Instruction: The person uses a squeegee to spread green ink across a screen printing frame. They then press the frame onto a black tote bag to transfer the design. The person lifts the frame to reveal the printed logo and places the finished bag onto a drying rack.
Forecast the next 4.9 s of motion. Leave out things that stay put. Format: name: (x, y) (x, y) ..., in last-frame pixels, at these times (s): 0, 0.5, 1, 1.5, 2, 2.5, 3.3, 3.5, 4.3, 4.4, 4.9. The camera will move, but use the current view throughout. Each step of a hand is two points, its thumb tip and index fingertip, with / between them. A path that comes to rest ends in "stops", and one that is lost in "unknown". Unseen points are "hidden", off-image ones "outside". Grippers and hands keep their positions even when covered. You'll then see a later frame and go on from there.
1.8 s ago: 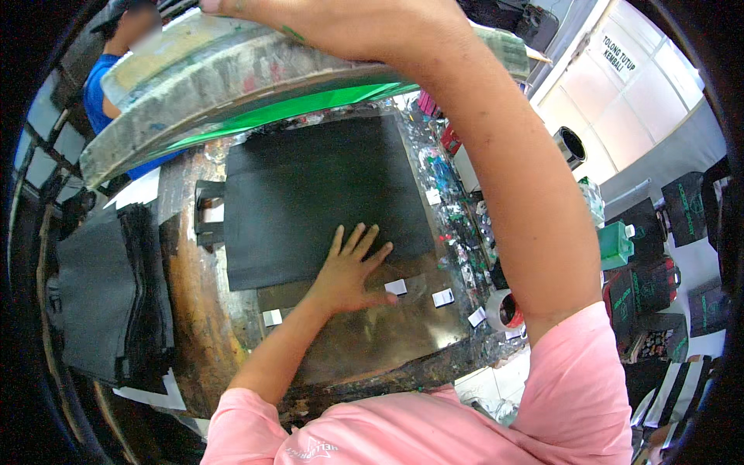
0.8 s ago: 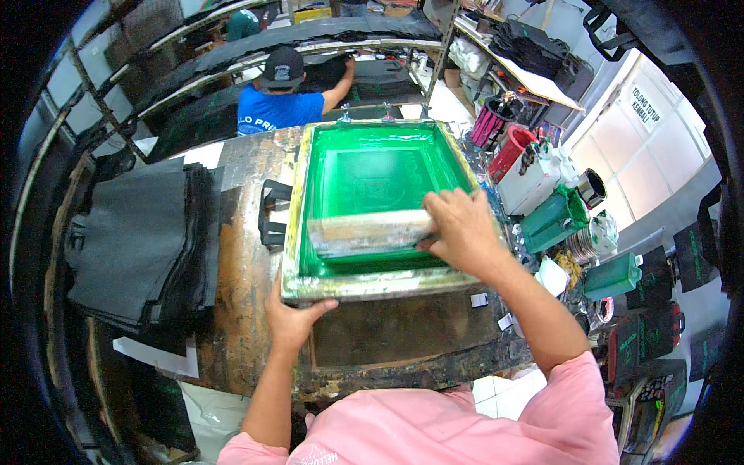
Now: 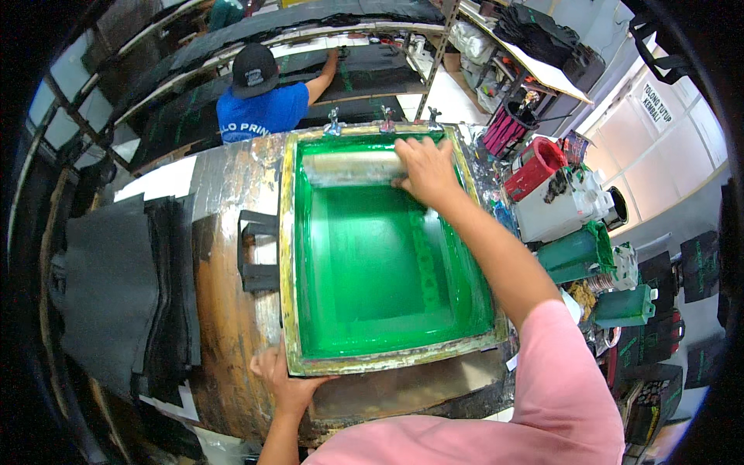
screen printing frame with green ink: (384, 250) (386, 250) (386, 250) (392, 248) (414, 226) (412, 127) (372, 134) (368, 133) (439, 150) (454, 140) (403, 151)
wooden squeegee: (370, 166) (366, 152) (379, 265) (390, 336) (393, 174) (374, 24) (400, 50) (400, 55) (405, 50) (425, 60) (388, 162)
black tote bag: (107, 291) (107, 291) (107, 291) (107, 291) (107, 291) (107, 291) (107, 291) (99, 289) (368, 226) (377, 231) (384, 252)
left hand: (335, 377)/(291, 344) (354, 169)/(321, 140) (364, 278)/(328, 269) (337, 362)/(288, 323) (299, 306)/(239, 270) (278, 260)/(249, 229) (124, 354)/(111, 330) (108, 339)/(106, 326) (440, 322)/(427, 272) (455, 327)/(441, 276) (422, 329)/(372, 276)
right hand: (400, 186)/(399, 152) (389, 164)/(388, 133) (413, 271)/(416, 250) (412, 338)/(427, 318) (442, 195)/(502, 166) outside/(497, 51) (478, 41)/(509, 35) (467, 52)/(506, 59) outside/(501, 79) outside/(511, 73) (433, 37)/(494, 79)

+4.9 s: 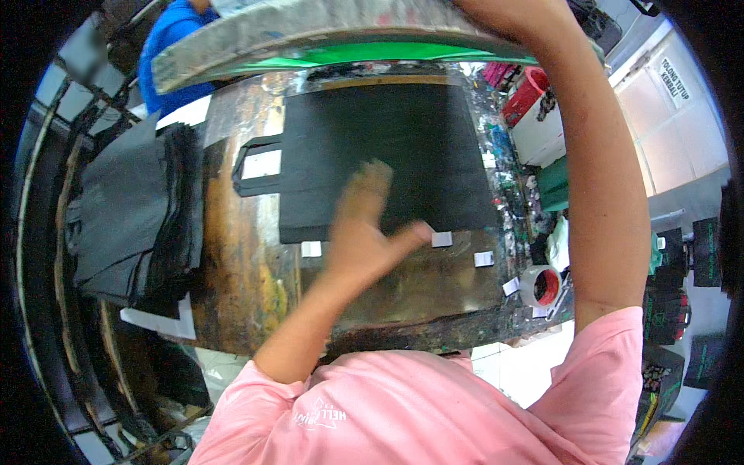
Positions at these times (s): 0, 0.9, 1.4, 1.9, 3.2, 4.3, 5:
screen printing frame with green ink: (378, 44) (388, 162) (385, 165) (385, 165) (395, 67) (326, 37) (356, 25)
wooden squeegee: (365, 54) (371, 121) (366, 78) (371, 140) (347, 9) outside outside
black tote bag: (381, 160) (381, 160) (381, 160) (381, 160) (381, 160) (152, 159) (134, 65)
black tote bag: (119, 209) (119, 209) (119, 209) (119, 209) (119, 209) (119, 209) (145, 199)
left hand: (410, 225)/(364, 173) (327, 285)/(288, 248) (339, 140)/(303, 95) (358, 148)/(328, 142) (328, 222)/(285, 193) (100, 222)/(79, 213) (172, 222)/(171, 200)
right hand: outside (406, 132)/(401, 104) (392, 87)/(388, 59) (403, 143)/(401, 126) outside/(447, 6) outside outside

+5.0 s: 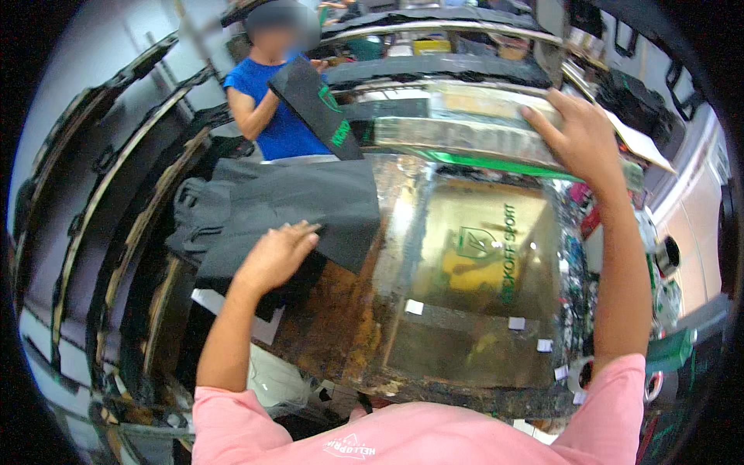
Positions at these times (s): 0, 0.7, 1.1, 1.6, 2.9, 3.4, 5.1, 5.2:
screen printing frame with green ink: (500, 153) (551, 165) (511, 174) (486, 249) (487, 245) (487, 245) (493, 164) (493, 166)
wooden squeegee: (500, 107) (508, 114) (495, 203) (478, 270) (482, 206) (476, 298) (501, 124) (503, 125)
black tote bag: (291, 215) (483, 251) (480, 250) (480, 250) (480, 250) (480, 250) (331, 198) (325, 196)
left hand: (315, 242)/(315, 226) (517, 329)/(512, 284) (504, 312)/(488, 266) (417, 326)/(394, 286) (472, 209)/(448, 200) (470, 308)/(446, 289) (248, 150)/(246, 128) (243, 154)/(239, 131)
right hand: (526, 111)/(553, 103) (524, 98)/(556, 126) (515, 110)/(540, 124) (509, 295)/(516, 262) (504, 208)/(501, 201) (506, 306)/(505, 291) (532, 126)/(557, 125) (534, 127)/(558, 125)

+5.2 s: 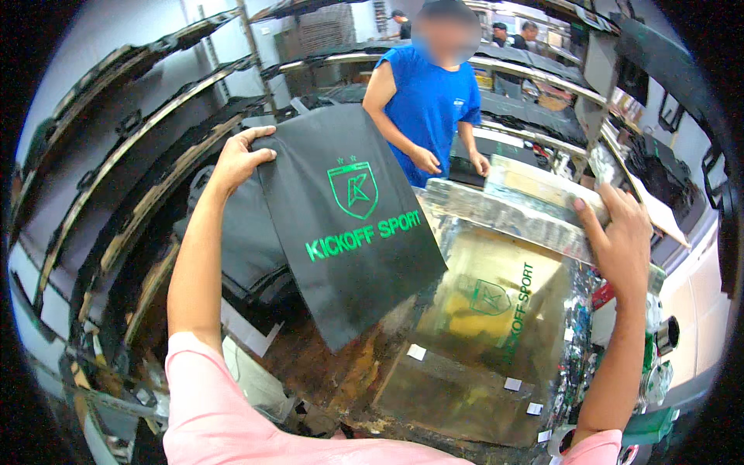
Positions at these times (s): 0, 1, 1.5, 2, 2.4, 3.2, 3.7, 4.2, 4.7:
screen printing frame with green ink: (529, 230) (536, 218) (551, 231) (558, 229) (534, 226) (496, 299) stops
wooden squeegee: (549, 191) (554, 176) (551, 176) (541, 177) (534, 178) (484, 339) (510, 229) (503, 249) (479, 348)
black tote bag: (349, 221) (340, 171) (340, 171) hidden hidden hidden hidden hidden hidden
black tote bag: (242, 238) (263, 228) (448, 299) (489, 307) stops
left hand: (272, 158)/(273, 132) (294, 254)/(290, 251) (503, 350)/(512, 328) (529, 374)/(541, 353) (507, 388)/(508, 346) (418, 384)/(397, 329) (428, 363)/(410, 301) (494, 251)/(475, 238) (466, 359)/(451, 333)
right hand: (580, 201)/(601, 201) (575, 186)/(597, 181) (573, 182)/(591, 192) (584, 186)/(597, 198) (572, 182)/(592, 194) (507, 358)/(515, 337) (527, 247)/(532, 221) (527, 259)/(525, 249) (505, 363)/(507, 352)

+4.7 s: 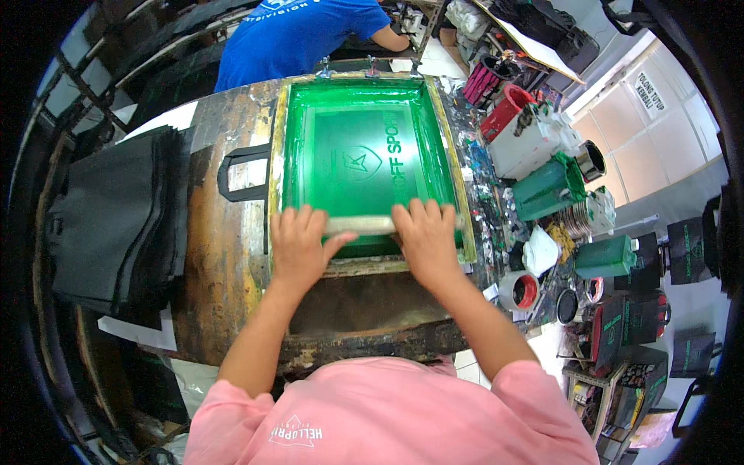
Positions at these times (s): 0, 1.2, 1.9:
screen printing frame with green ink: (366, 169) (361, 41) (349, 59)
wooden squeegee: (363, 226) outside (368, 3)
black tote bag: (360, 172) (349, 163) (135, 175)
left hand: (355, 243)/(321, 222) (271, 177)/(246, 152) (72, 217)/(56, 210)
right hand: (403, 229)/(398, 217) outside outside

